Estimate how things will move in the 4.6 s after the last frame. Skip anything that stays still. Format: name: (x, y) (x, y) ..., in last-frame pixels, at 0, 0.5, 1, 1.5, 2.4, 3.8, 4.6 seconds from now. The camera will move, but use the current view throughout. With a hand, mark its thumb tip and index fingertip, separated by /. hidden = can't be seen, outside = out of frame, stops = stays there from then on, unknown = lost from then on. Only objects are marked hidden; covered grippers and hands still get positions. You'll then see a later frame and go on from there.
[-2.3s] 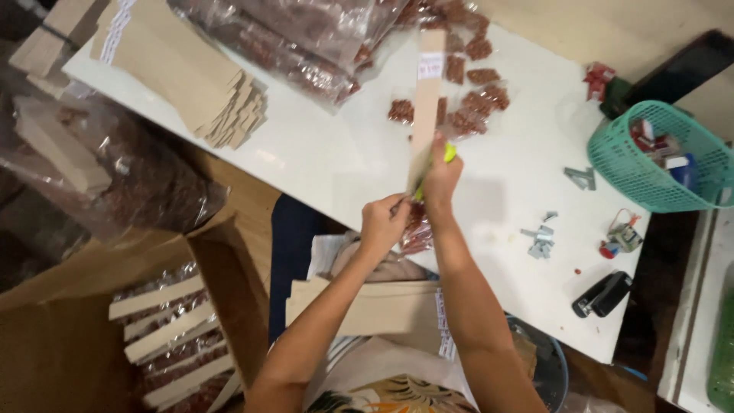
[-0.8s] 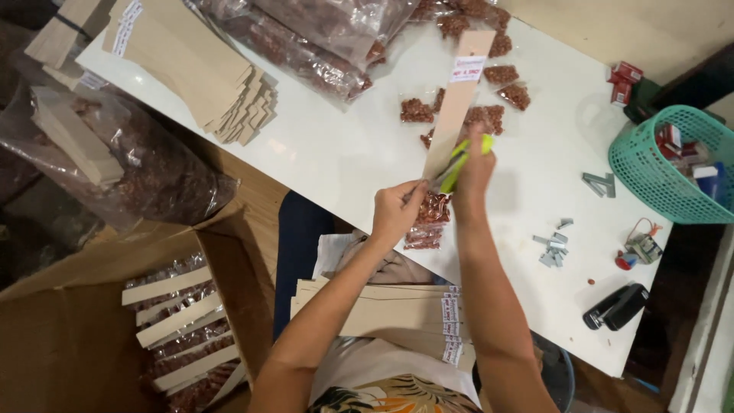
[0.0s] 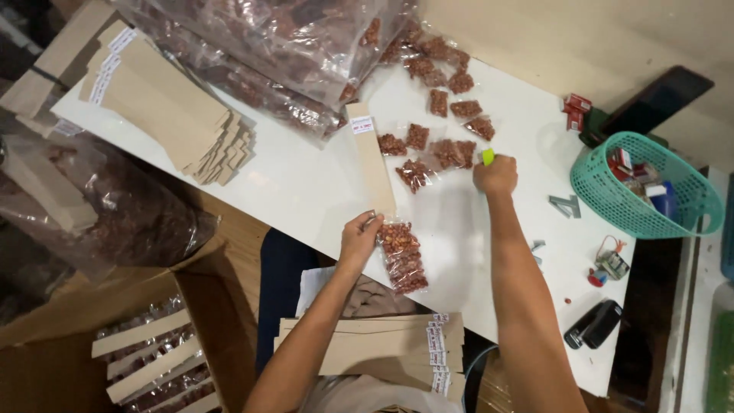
lime green stapler: (489, 159) (434, 203) (433, 187) (424, 167) (439, 187) (477, 202) (453, 187)
labelled cardboard strip: (373, 166) (390, 166) (411, 161) (377, 174) (392, 172) (386, 190) (398, 195)
small peanut packet: (486, 174) (401, 228) (408, 238) (398, 233) hidden hidden hidden
small peanut packet: (415, 174) (415, 174) (415, 173) (414, 172) (403, 228) (401, 230) hidden
small peanut packet: (462, 153) (462, 153) (462, 153) (462, 153) (462, 153) (436, 204) (405, 226)
left hand: (380, 217)/(379, 214) (385, 207)/(392, 205) (398, 216)/(404, 216) (379, 211)/(385, 212) (388, 209)/(392, 211) (383, 202)/(384, 199) (392, 211)/(396, 210)
right hand: (483, 166)/(490, 165) (410, 209)/(412, 202) (437, 154)/(431, 171) (400, 165)/(417, 163) (411, 193)/(424, 180) (447, 209)/(453, 198) (453, 155)/(441, 173)

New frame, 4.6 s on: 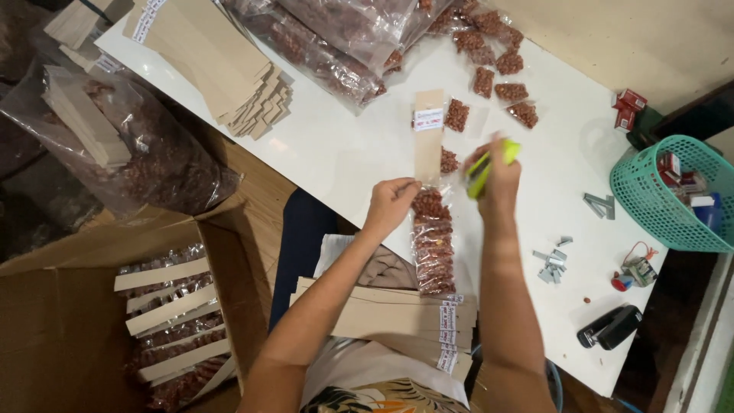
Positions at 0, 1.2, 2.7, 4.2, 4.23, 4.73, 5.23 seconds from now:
lime green stapler: (487, 168) (497, 188) (449, 150) (451, 148) (450, 148) (454, 128) (457, 184)
labelled cardboard strip: (429, 170) (410, 185) (430, 185) (422, 196) (421, 196) (405, 203) (420, 204)
small peanut packet: (430, 203) (415, 209) hidden hidden hidden hidden hidden
small peanut packet: (447, 161) (466, 199) (430, 203) hidden hidden hidden hidden
small peanut packet: (456, 115) (456, 115) (456, 115) (427, 196) (427, 196) (411, 202) hidden
small peanut packet: (427, 118) (427, 118) (427, 118) (427, 118) (427, 118) (423, 131) (420, 193)
left hand: (421, 186)/(424, 186) (403, 188)/(405, 181) (415, 184)/(422, 184) (422, 184)/(426, 184) (421, 184)/(425, 184) (394, 181)/(397, 180) (412, 173)/(415, 175)
right hand: (493, 134)/(477, 152) (466, 197)/(469, 186) (445, 119)/(439, 137) (456, 110)/(451, 135) (453, 111)/(448, 135) (437, 139)/(447, 137) (429, 192)/(438, 183)

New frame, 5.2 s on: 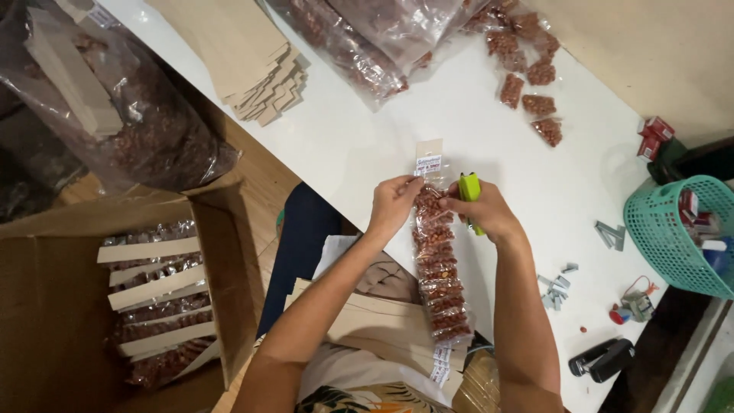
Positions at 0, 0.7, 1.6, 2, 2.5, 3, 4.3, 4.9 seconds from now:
lime green stapler: (471, 197) (491, 160) (517, 289) (481, 200) outside (460, 81) (540, 158) (447, 169)
labelled cardboard strip: (434, 220) (447, 227) (153, 338) (166, 360) stops
labelled cardboard strip: hidden hidden hidden hidden hidden hidden (362, 254) (340, 88)
small peanut packet: (431, 202) (455, 211) hidden hidden hidden hidden hidden hidden
left hand: (426, 180)/(427, 182) (457, 193)/(460, 191) (161, 364)/(152, 340) (304, 298)/(305, 272) (360, 321)/(371, 299) (361, 309)/(369, 296) (305, 293)/(308, 283) (358, 183)/(352, 171)
right hand: (441, 202)/(450, 193) (503, 121)/(485, 151) (522, 262)/(514, 270) (466, 200)/(466, 183) outside (469, 83)/(443, 55) (517, 167)/(516, 148) (441, 172)/(455, 160)

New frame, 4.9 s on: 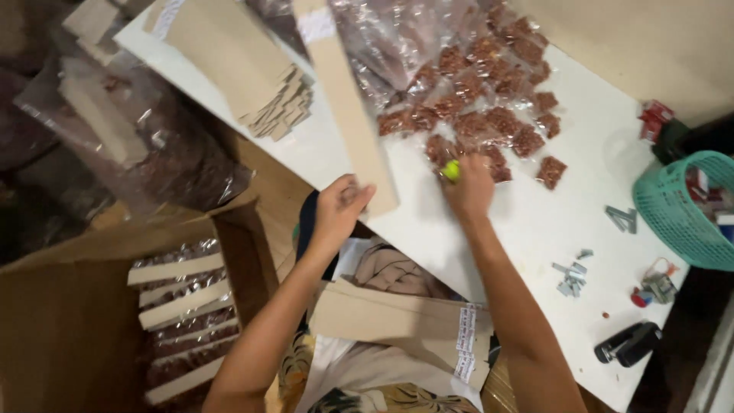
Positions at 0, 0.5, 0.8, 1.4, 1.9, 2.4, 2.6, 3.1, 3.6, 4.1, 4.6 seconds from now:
lime green stapler: (453, 171) (475, 220) (481, 224) (494, 222) (485, 195) (514, 173) (526, 206) (485, 233) (503, 200) (525, 162) (487, 217)
labelled cardboard strip: (346, 103) (433, 112) (436, 117) (447, 120) (481, 113) (417, 125) (420, 122) (440, 111) (536, 123) (436, 133) (432, 129)
small peanut packet: (454, 174) (435, 240) (448, 250) (446, 249) (458, 241) (429, 238) (433, 235) hidden hidden hidden hidden
small peanut packet: hidden (495, 172) (495, 172) (495, 172) (491, 169) (488, 167) (489, 210) (446, 230) (466, 242) (454, 250) hidden
small peanut packet: (550, 172) (550, 172) (550, 172) (550, 172) (550, 172) (550, 172) (550, 172) (550, 172) (550, 172) (550, 172) (450, 234)
left hand: (370, 190)/(363, 179) (423, 195)/(425, 191) (435, 209)/(433, 200) (440, 218)/(441, 218) (453, 223)/(456, 222) (422, 214)/(418, 205) (423, 208)/(422, 201) (434, 207)/(436, 208) (464, 226)/(465, 221) (445, 227)/(443, 215) (427, 213)/(430, 202)
right hand: (448, 175)/(460, 161) (445, 219)/(451, 210) (445, 224)/(455, 212) (475, 206)/(477, 202) (496, 160)/(482, 168) (496, 175)/(516, 175) (494, 211)/(504, 209) (457, 232)/(464, 225) (526, 167)/(507, 178) (501, 155)/(514, 163) (459, 228)/(469, 225)

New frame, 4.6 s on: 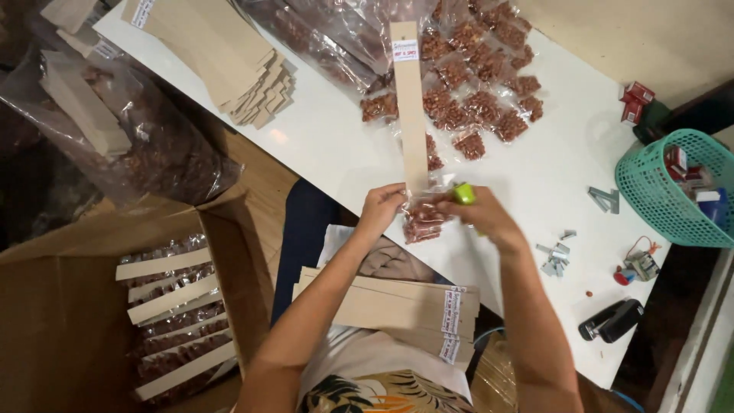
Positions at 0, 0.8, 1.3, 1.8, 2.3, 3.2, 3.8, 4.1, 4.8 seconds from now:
lime green stapler: (463, 195) (462, 169) (464, 195) (448, 248) (446, 274) (413, 262) (420, 233) (429, 226) (449, 237)
labelled cardboard strip: (411, 111) (458, 101) (408, 120) stops
strip of staples: hidden hidden hidden hidden hidden (567, 247) (532, 250) (468, 250) hidden
left hand: (407, 195)/(410, 185) (433, 200)/(436, 197) (436, 232)/(424, 185) (441, 241)/(431, 202) (458, 292)/(454, 244) (428, 271)/(404, 249) (442, 241)/(419, 215) (448, 234)/(430, 206) (463, 255)/(443, 220)
right hand: (436, 206)/(447, 204) (475, 133)/(463, 147) (466, 178)/(464, 185) (468, 250)/(456, 274) (455, 271)/(448, 292) (569, 246)/(566, 239) (536, 239)/(534, 232) (471, 251)/(476, 249) (461, 224)/(453, 247)

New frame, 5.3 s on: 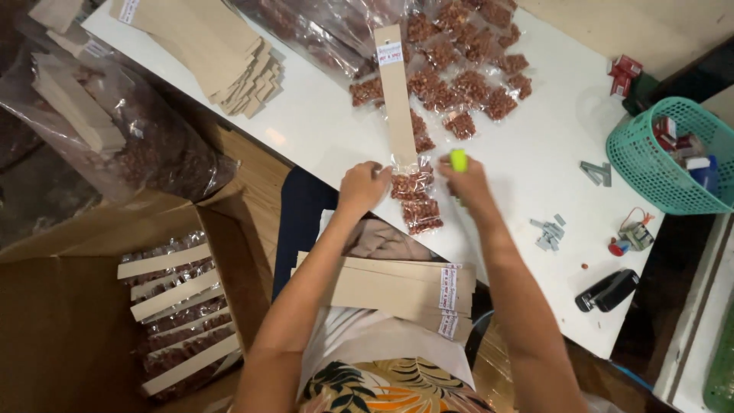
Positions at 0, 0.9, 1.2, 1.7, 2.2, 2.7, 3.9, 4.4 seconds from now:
lime green stapler: (458, 163) (461, 171) (470, 171) (463, 160) (454, 172) (492, 190) (449, 151) (476, 133)
labelled cardboard strip: (397, 106) (416, 98) (422, 93) (475, 102) (380, 116) (383, 118) (446, 115) (395, 116)
small peanut packet: (411, 184) (427, 199) (428, 199) (436, 208) (409, 204) (409, 205) hidden hidden
small peanut packet: hidden hidden hidden (417, 169) (431, 188) (452, 198) (424, 203) (414, 196)
small peanut packet: (460, 125) (460, 125) (460, 125) (460, 125) (460, 125) (460, 125) hidden (467, 143)
left hand: (391, 171)/(383, 171) (418, 173)/(416, 174) (423, 177)/(423, 177) (434, 188)/(435, 184) (394, 183)/(390, 178) (392, 181)/(391, 174) (414, 182)/(419, 181) (401, 171)/(399, 170)
right hand: (438, 173)/(442, 168) (434, 177)/(442, 172) (456, 157)/(454, 164) (474, 120)/(468, 138) (430, 187)/(454, 179) (459, 194)/(460, 185) (449, 113)/(443, 133) (462, 145)/(479, 121)

